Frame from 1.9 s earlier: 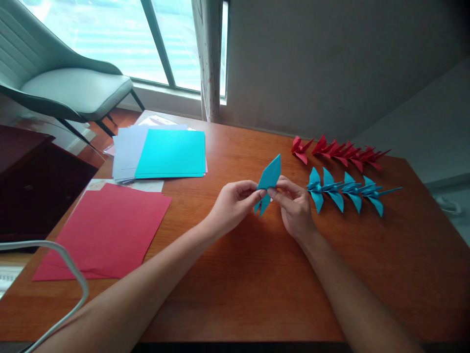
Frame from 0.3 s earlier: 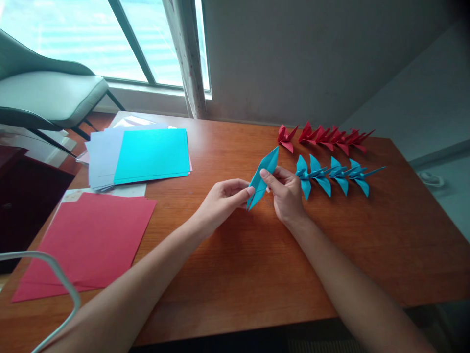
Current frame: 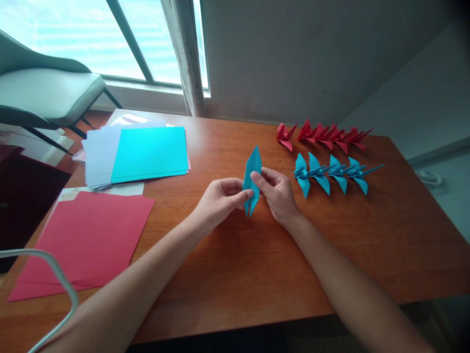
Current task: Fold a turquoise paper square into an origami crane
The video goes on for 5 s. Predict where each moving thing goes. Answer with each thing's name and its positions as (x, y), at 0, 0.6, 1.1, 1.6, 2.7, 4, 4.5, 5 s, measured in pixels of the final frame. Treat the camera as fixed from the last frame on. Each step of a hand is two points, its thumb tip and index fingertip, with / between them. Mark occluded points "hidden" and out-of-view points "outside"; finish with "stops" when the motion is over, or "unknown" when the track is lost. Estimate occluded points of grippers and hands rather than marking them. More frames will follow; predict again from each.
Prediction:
folded turquoise origami paper: (252, 180) (247, 178) (257, 192) (251, 182) (247, 177) stops
left hand: (259, 192)/(255, 195) (254, 185)/(251, 191) (261, 198)/(261, 206) (255, 189)/(257, 195) (246, 190)/(246, 199) (249, 190)/(252, 190) (251, 188)/(254, 191) (251, 187)/(255, 192)
right hand: (253, 174)/(252, 183) (248, 181)/(247, 183) (265, 166)/(259, 171) (264, 169)/(265, 166) (258, 179)/(264, 180) (250, 184)/(264, 153) (250, 182)/(258, 164) (246, 186)/(250, 178)

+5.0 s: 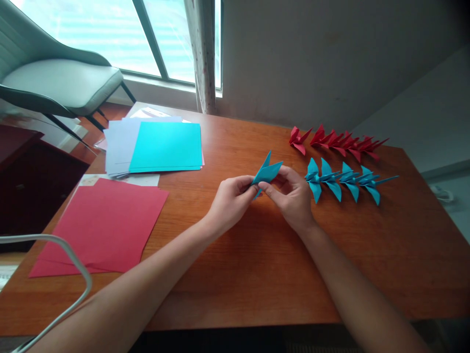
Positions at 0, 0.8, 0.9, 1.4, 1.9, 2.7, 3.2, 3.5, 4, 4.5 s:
folded turquoise origami paper: (264, 176) (262, 183) (263, 183) (263, 184) (258, 179) (257, 176) (253, 173) (253, 173) (258, 174) (259, 175)
left hand: (266, 186)/(267, 191) (266, 191)/(271, 194) (267, 190)/(272, 194) (270, 188)/(272, 195) (263, 181)/(269, 183) (263, 173)/(266, 177) (252, 173)/(260, 176) (258, 171)/(262, 177) (265, 176)/(267, 177) (267, 177)/(265, 176)
right hand: (260, 185)/(265, 177) (261, 185)/(256, 182) (261, 186)/(256, 184) (262, 184)/(259, 184) (267, 183)/(257, 179) (264, 190)/(255, 185) (261, 194)/(247, 194) (264, 192)/(253, 189) (265, 177)/(264, 178) (263, 179)/(262, 182)

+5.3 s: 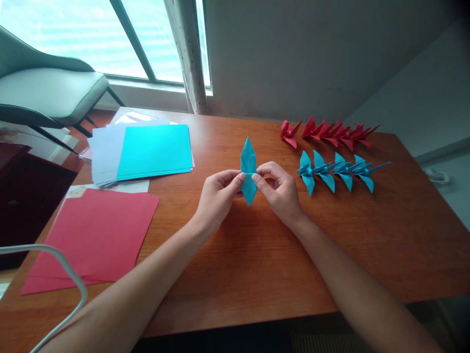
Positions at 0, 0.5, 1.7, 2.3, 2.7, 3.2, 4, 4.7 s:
folded turquoise origami paper: (248, 173) (246, 171) (247, 171) (246, 171) (250, 175) (249, 176) (255, 178) (256, 178)
left hand: (252, 174)/(253, 179) (250, 173)/(250, 177) (251, 172)/(253, 178) (247, 168)/(253, 178) (256, 178)/(255, 183) (256, 179)/(250, 187) (257, 182)/(255, 187) (257, 183)/(260, 190)

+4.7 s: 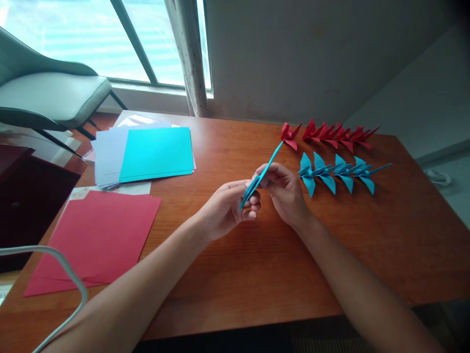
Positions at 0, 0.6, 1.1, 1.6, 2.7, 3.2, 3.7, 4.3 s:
folded turquoise origami paper: (258, 179) (256, 176) (254, 180) (252, 184) (251, 187) (250, 185) (251, 185) (252, 177)
left hand: (259, 185)/(261, 192) (259, 182)/(256, 184) (255, 178)/(258, 183) (254, 178)/(255, 183) (255, 178)/(259, 177) (256, 180)/(255, 178) (251, 180)/(255, 177) (260, 185)/(253, 186)
right hand: (260, 182)/(260, 175) (255, 180)/(255, 178) (254, 180)/(249, 181) (255, 182)/(246, 175) (261, 179)/(249, 164) (256, 176)/(254, 176) (258, 173)/(255, 174) (260, 178)/(258, 185)

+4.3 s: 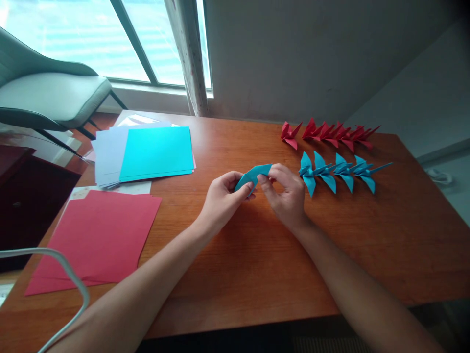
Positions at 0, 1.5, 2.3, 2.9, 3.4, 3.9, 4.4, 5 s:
folded turquoise origami paper: (252, 176) (238, 180) (241, 185) (246, 186) (251, 185) stops
left hand: (259, 185)/(253, 186) (251, 182)/(248, 186) (242, 173)/(249, 180) (251, 172)/(257, 180) (257, 179)/(251, 177) (253, 174)/(249, 178) (255, 177)/(250, 169) (255, 179)/(251, 170)
right hand: (259, 178)/(258, 184) (252, 190)/(243, 183) (254, 191)/(241, 194) (255, 180)/(252, 175) (258, 175)/(259, 176) (258, 174)/(259, 172) (257, 174)/(258, 178) (255, 176)/(257, 180)

